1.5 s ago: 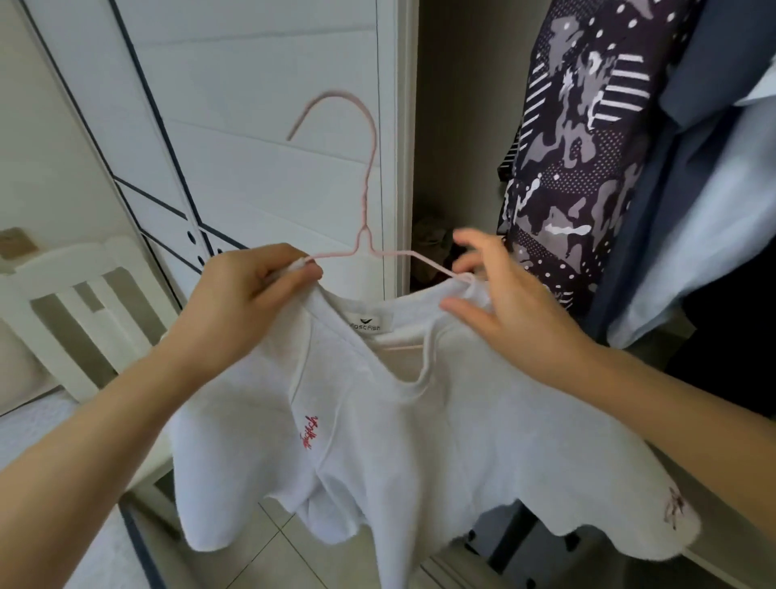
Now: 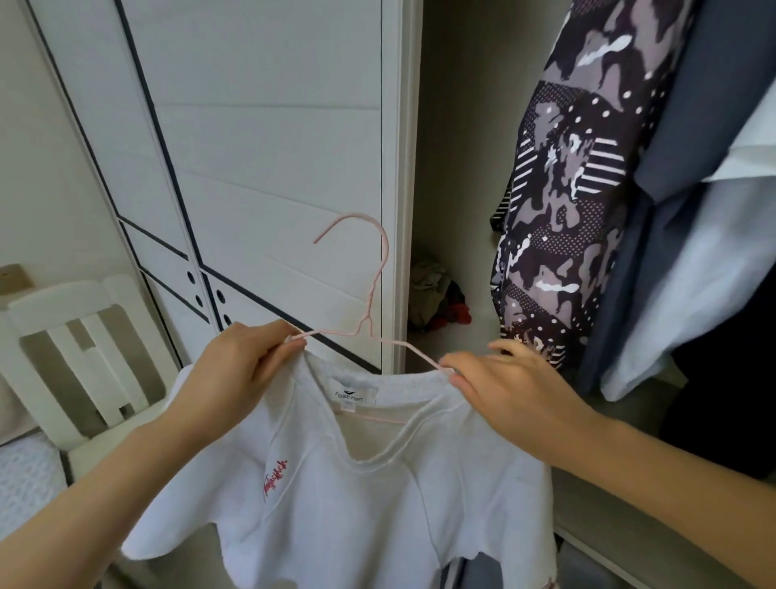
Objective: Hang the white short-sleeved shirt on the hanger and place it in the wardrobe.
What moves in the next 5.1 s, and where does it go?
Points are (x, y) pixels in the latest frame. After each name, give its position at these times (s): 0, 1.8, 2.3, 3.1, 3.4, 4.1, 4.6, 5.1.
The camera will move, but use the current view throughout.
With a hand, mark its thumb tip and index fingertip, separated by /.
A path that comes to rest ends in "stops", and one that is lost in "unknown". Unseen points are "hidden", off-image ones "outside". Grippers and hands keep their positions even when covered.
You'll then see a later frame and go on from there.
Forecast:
white short-sleeved shirt with red script: (364, 504) (648, 497) (562, 314) (463, 106) (476, 82) (540, 24) outside outside
pink wire hanger: (367, 325) (661, 122) outside outside outside outside outside outside
purple camouflage-patterned garment: (576, 194) (576, 194) (576, 194) (576, 194) (576, 194) outside outside outside
left hand: (297, 338)/(295, 354) (419, 231)/(413, 237) (696, 71)/(664, 55) outside outside outside outside outside
right hand: (452, 366)/(453, 360) (615, 206)/(576, 221) unknown

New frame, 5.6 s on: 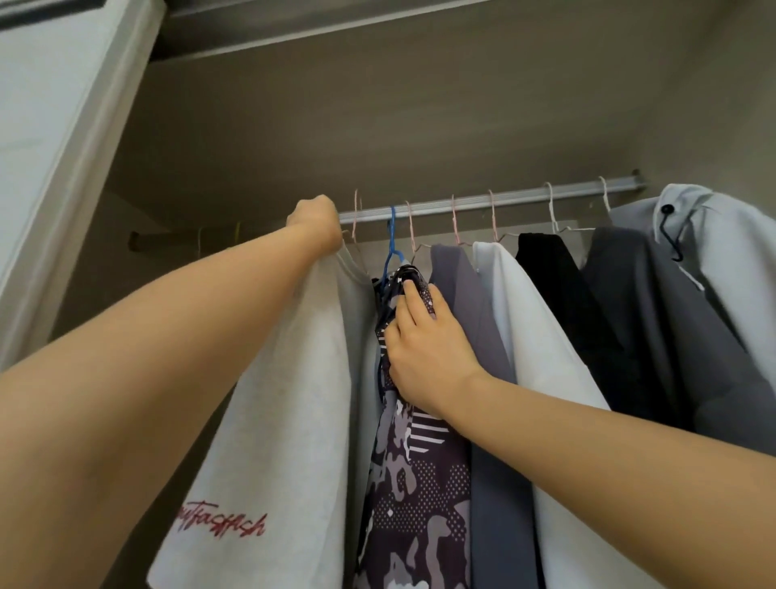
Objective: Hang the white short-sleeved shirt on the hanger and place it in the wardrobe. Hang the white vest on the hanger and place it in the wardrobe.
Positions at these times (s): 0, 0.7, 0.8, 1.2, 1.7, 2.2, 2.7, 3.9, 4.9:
white short-sleeved shirt with red script: (291, 437) (347, 487) (343, 506) (332, 461) outside stops
pink wire hanger: (354, 234) (360, 256) (359, 258) (400, 260) hidden hidden hidden hidden hidden
purple camouflage-patterned garment: (415, 455) (429, 520) (427, 539) outside stops
left hand: (333, 232)/(321, 223) (362, 337)/(348, 292) (354, 359)/(339, 298) outside/(326, 504) unknown
right hand: (391, 347)/(390, 307) (400, 385)/(399, 341) (397, 395)/(385, 331) (376, 588)/(386, 452) unknown

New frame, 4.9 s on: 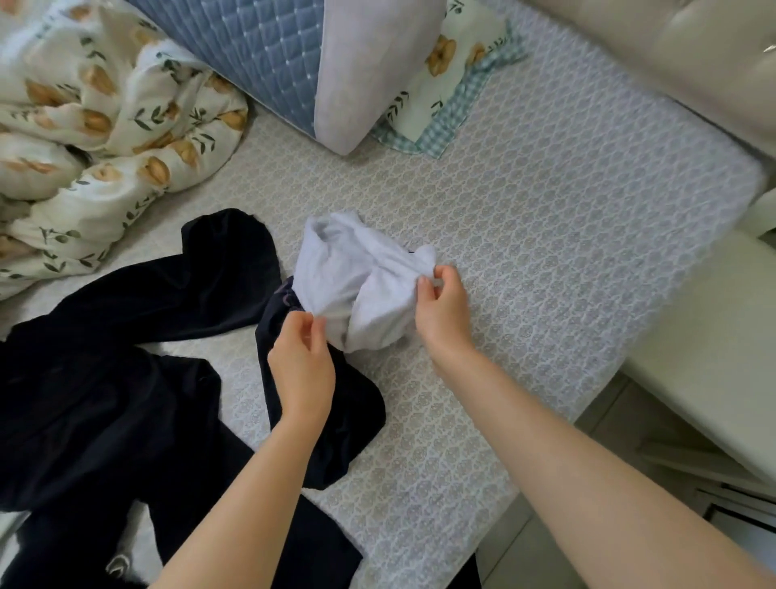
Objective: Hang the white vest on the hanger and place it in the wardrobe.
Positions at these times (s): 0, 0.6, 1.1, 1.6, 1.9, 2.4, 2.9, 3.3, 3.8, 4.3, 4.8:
white top with black trim and red letters: (360, 282) (538, 297) hidden hidden outside hidden hidden hidden hidden hidden hidden
left hand: (317, 315)/(325, 330) outside unknown
right hand: (426, 273)/(421, 274) (754, 230)/outside outside outside unknown

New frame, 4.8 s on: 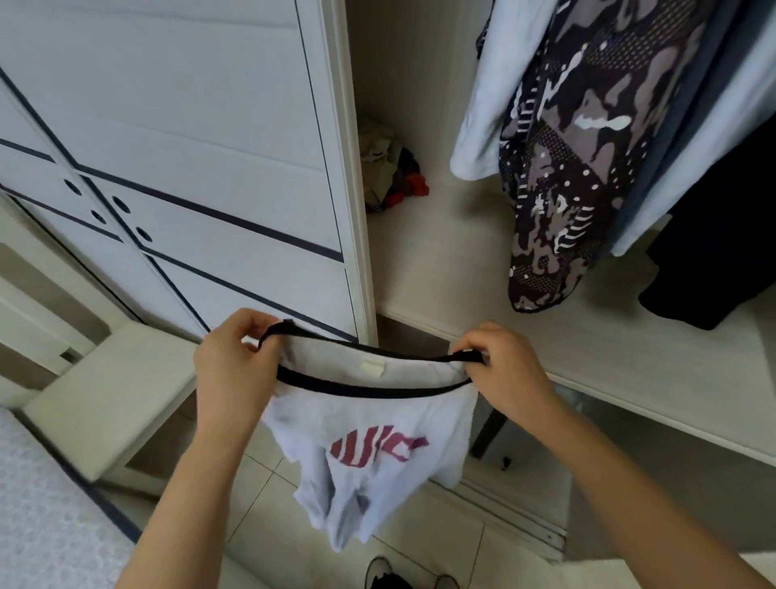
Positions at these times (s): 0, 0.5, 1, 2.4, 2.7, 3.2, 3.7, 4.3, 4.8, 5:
white top with black trim and red letters: (370, 437) (414, 401) (396, 394) outside outside outside outside outside outside outside
left hand: (273, 331)/(284, 326) (299, 354)/(309, 352) (350, 268)/(354, 296) unknown
right hand: (466, 364)/(455, 364) (489, 325)/(498, 323) (516, 331)/(516, 322) unknown

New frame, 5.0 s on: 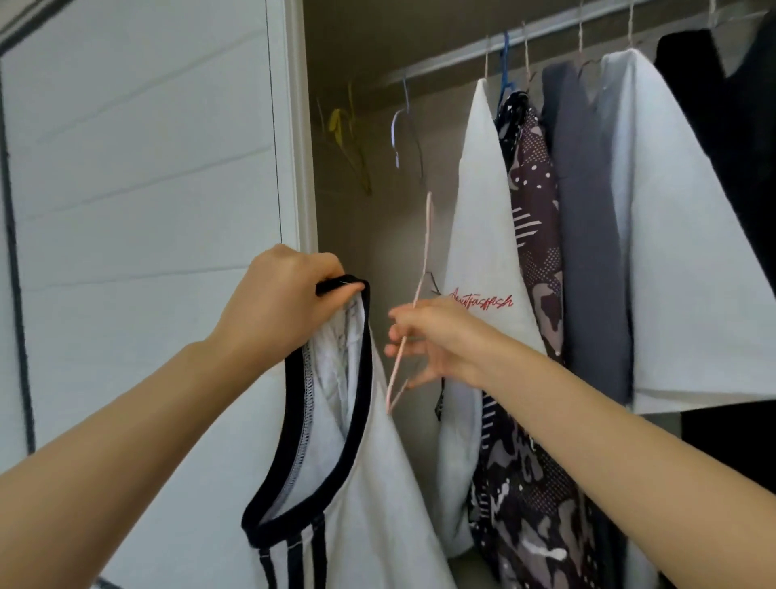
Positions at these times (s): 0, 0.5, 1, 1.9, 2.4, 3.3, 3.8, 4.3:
white top with black trim and red letters: (346, 468) outside outside outside outside outside outside outside
pink wire hanger: (412, 310) (380, 453) (418, 497) outside outside outside outside outside
left hand: (356, 283)/(336, 288) (293, 380)/(271, 392) (218, 435)/(194, 464) outside outside outside outside outside
right hand: (392, 340)/(386, 324) (362, 437)/(358, 393) (393, 450)/(408, 459) outside outside outside outside outside

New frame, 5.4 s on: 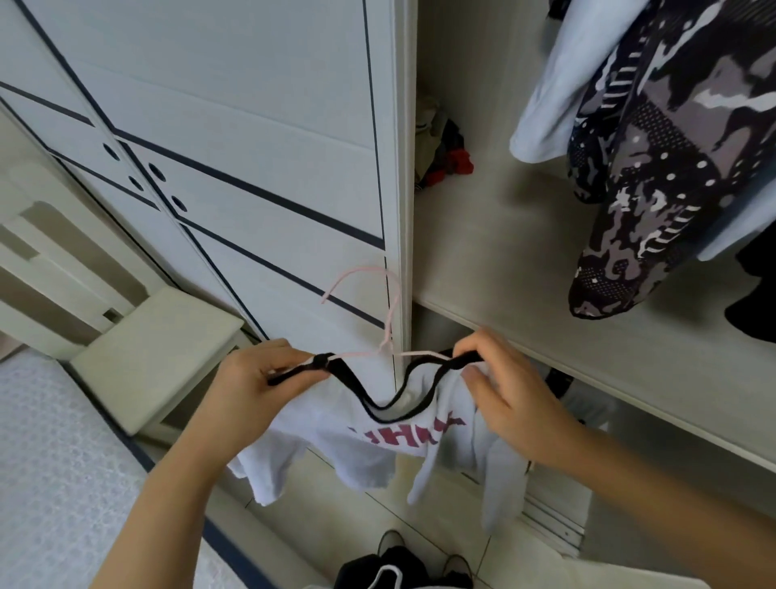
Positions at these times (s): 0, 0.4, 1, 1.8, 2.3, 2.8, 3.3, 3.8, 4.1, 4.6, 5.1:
white short-sleeved shirt with red script: (570, 73) (570, 73) (570, 73) (570, 73) (570, 73) (570, 73) (570, 73) (570, 73) (570, 73) (570, 73) outside
white top with black trim and red letters: (388, 437) (396, 423) (383, 416) (411, 429) (522, 393) outside outside hidden hidden outside outside
pink wire hanger: (388, 350) (409, 323) (414, 331) (420, 303) (490, 150) outside hidden hidden hidden hidden hidden
left hand: (326, 368)/(329, 369) (295, 355)/(281, 380) (292, 360)/(288, 378) (292, 318)/(303, 322) (337, 200)/(338, 197) outside outside unknown
right hand: (464, 366)/(453, 367) (508, 371)/(500, 372) (496, 364)/(499, 374) (550, 362)/(527, 361) (705, 283)/(680, 297) unknown

